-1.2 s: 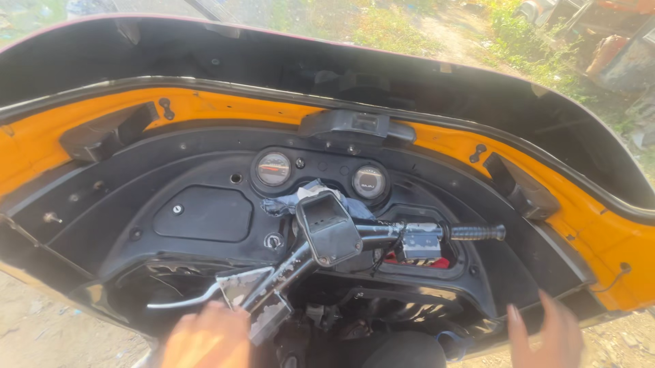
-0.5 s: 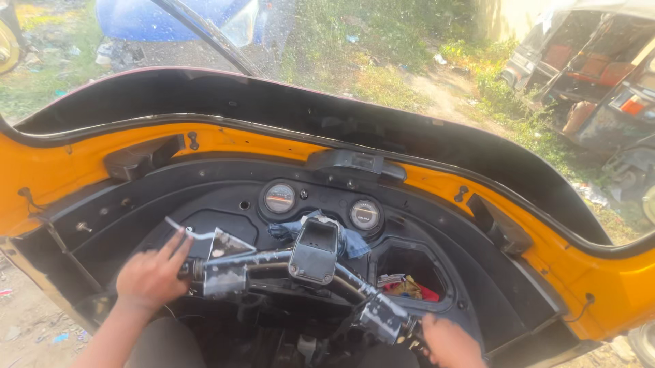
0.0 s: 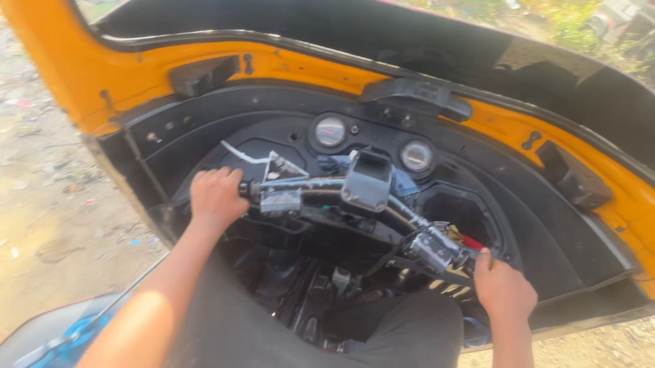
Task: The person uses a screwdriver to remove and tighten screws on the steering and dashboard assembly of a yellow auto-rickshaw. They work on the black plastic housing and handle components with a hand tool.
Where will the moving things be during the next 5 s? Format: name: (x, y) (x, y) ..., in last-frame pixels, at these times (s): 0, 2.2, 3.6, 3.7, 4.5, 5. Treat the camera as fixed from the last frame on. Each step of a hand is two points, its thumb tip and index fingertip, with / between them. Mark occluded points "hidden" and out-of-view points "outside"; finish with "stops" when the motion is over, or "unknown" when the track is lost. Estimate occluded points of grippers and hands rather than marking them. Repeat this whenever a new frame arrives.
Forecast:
green-handled screwdriver: hidden (400, 287) (254, 228) stops
left hand: (239, 195)/(237, 185) (238, 178)/(234, 150) (256, 198)/(264, 196) (257, 198)/(264, 195) (255, 189)/(265, 193) (256, 207)/(266, 220)
right hand: (485, 251)/(486, 267) (382, 306)/(396, 272) (249, 253)/(256, 213) (249, 254)/(256, 213) (249, 237)/(231, 247) (250, 233)/(236, 251)

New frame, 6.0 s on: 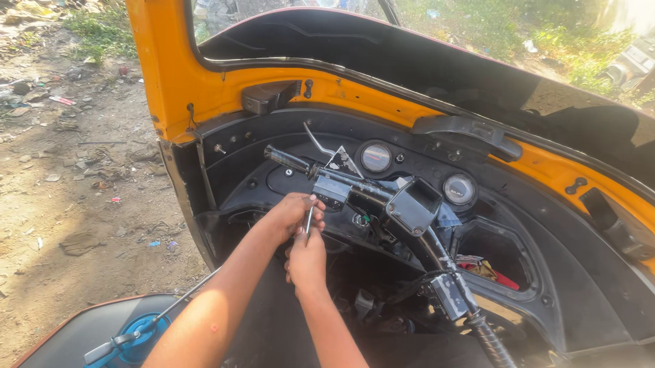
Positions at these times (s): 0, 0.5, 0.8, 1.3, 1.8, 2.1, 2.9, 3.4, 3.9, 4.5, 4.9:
green-handled screwdriver: (306, 235) (309, 243) (305, 240) (301, 236) (305, 241) (301, 242) (283, 229) (278, 230) stops
left hand: (314, 196)/(321, 208) (312, 196)/(317, 212) (313, 203)/(315, 218) (317, 194)/(317, 209) (314, 204)/(317, 220) (313, 202)/(315, 212) (270, 264)/(270, 237) (284, 233)/(269, 244) (283, 227)/(271, 239) (288, 230)/(274, 242) (283, 225)/(275, 250)
right hand: (300, 228)/(293, 230) (316, 231)/(305, 236) (314, 229)/(299, 235) (308, 234)/(291, 240) (314, 231)/(304, 237) (303, 235)/(293, 243) (285, 230)/(270, 234) (332, 178)/(349, 162) (330, 172)/(351, 156) stops

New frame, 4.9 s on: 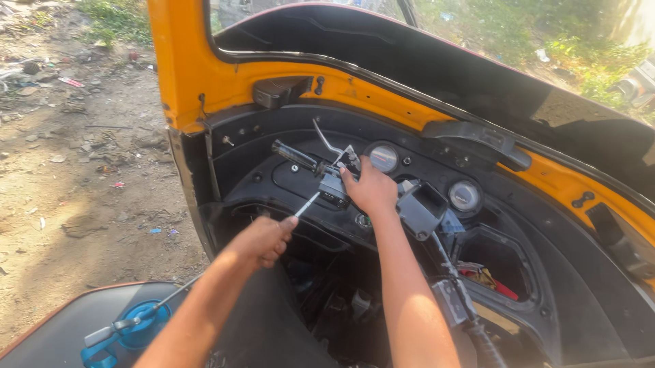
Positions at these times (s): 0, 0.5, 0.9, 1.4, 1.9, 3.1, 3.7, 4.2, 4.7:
green-handled screwdriver: (289, 222) (290, 224) (308, 222) (298, 218) (302, 230) (307, 242) (293, 238) (282, 233) (286, 224)
left hand: (295, 217)/(286, 242) (298, 223)/(287, 237) (312, 226)/(302, 231) (302, 215)/(298, 227) (312, 227)/(307, 237) (312, 220)/(306, 243) (296, 227)/(304, 237) (284, 246)/(267, 250) (293, 229)/(274, 242)
right hand: (342, 170)/(362, 159) (342, 171)/(363, 161) (345, 169)/(366, 164) (343, 169)/(363, 165) (351, 224)/(349, 220) (336, 239)/(334, 245) (321, 211)/(309, 207) (317, 208)/(307, 193) (383, 184)/(384, 175)

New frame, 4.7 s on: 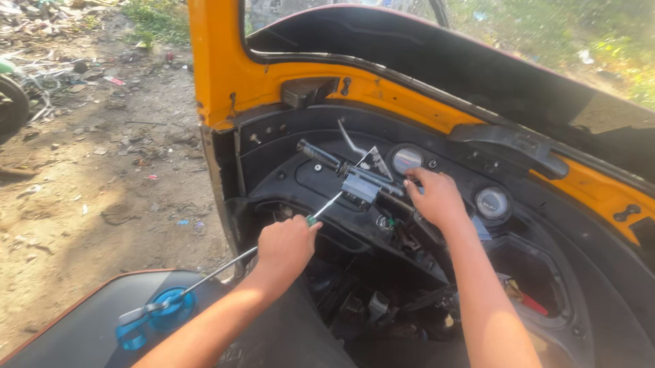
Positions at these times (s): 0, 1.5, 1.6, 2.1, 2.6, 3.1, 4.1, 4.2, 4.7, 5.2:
black metal steering handlebar: (442, 218) (436, 213) (432, 218) (429, 223) (428, 221) (430, 213) (444, 214) stops
green-handled screwdriver: (311, 220) (309, 229) (306, 233) (306, 230) (306, 237) (312, 221) (314, 215) (302, 215) (301, 214) (307, 212)
left hand: (318, 225)/(299, 237) (310, 219)/(307, 238) (307, 221)/(305, 240) (315, 233)/(302, 240) (308, 223)/(305, 242) (319, 221)/(312, 234) (309, 223)/(305, 227) (286, 217)/(297, 227) (282, 213)/(286, 226) (290, 223)/(282, 221)
right hand: (407, 185)/(409, 177) (406, 184)/(409, 184) (405, 185)/(408, 185) (401, 189)/(403, 189) (399, 186)/(403, 188) (404, 182)/(408, 184) (337, 205)/(329, 171) (347, 209)/(339, 158) (298, 228)/(288, 211) (303, 225)/(295, 208)

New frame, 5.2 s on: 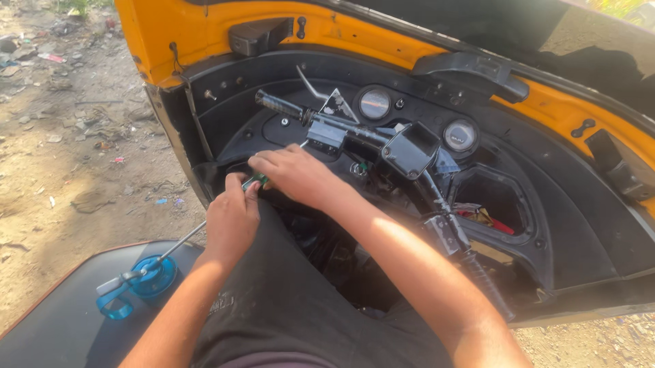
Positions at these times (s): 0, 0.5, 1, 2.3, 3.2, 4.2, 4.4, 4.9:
green-handled screwdriver: (270, 172) (275, 169) (277, 170) (287, 187) (288, 185) (270, 185) (269, 178) (281, 200)
left hand: (253, 184)/(246, 184) (253, 195)/(248, 174) (264, 188)/(249, 181) (293, 175)/(298, 163) (291, 173)/(298, 163) (258, 205)/(246, 219) (250, 195)/(243, 191) (273, 198)/(271, 213)
right hand: (268, 186)/(257, 169) (274, 177)/(256, 160) (281, 177)/(274, 163) (281, 215)/(274, 208) (283, 214)/(275, 207) (268, 198)/(254, 182) (269, 195)/(250, 181) (288, 204)/(278, 194)

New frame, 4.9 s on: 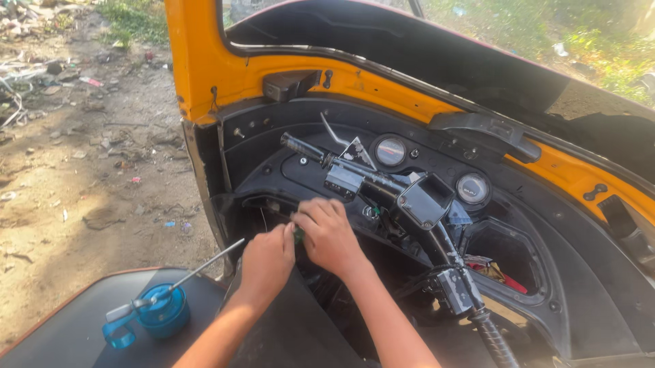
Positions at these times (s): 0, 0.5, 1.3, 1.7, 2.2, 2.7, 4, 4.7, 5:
green-handled screwdriver: (301, 230) (294, 281) (321, 233) (332, 261) (331, 279) (329, 278) (305, 232) (306, 225) (304, 222)
left hand: (293, 227)/(289, 242) (288, 241)/(286, 257) (331, 188)/(324, 157) (326, 185)/(315, 172) (340, 181)/(339, 192) (338, 180)/(336, 191) (321, 193)/(328, 195) (323, 190)/(327, 189) (324, 185)/(327, 186)
right hand: (307, 234)/(298, 224) (288, 289)/(285, 277) (313, 237)/(312, 221) (323, 259)/(329, 255) (324, 277)/(329, 272) (322, 278)/(328, 272) (297, 243)/(306, 229) (296, 235)/(302, 223) (300, 231)/(301, 219)

